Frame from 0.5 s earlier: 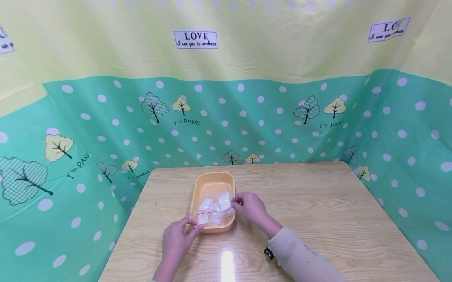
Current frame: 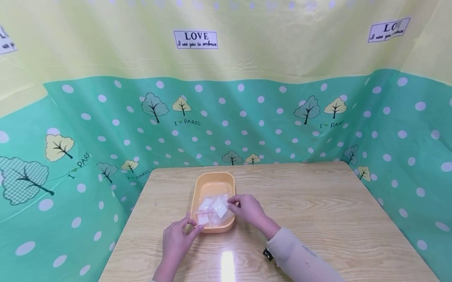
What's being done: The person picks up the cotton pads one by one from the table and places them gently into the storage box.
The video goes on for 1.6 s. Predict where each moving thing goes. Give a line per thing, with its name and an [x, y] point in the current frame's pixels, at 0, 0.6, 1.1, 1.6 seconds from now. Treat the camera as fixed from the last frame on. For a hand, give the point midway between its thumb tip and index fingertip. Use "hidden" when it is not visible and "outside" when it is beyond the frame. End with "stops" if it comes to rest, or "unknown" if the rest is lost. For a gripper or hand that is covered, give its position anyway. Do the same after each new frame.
right hand: [225, 206] [223, 211] [223, 216] unknown

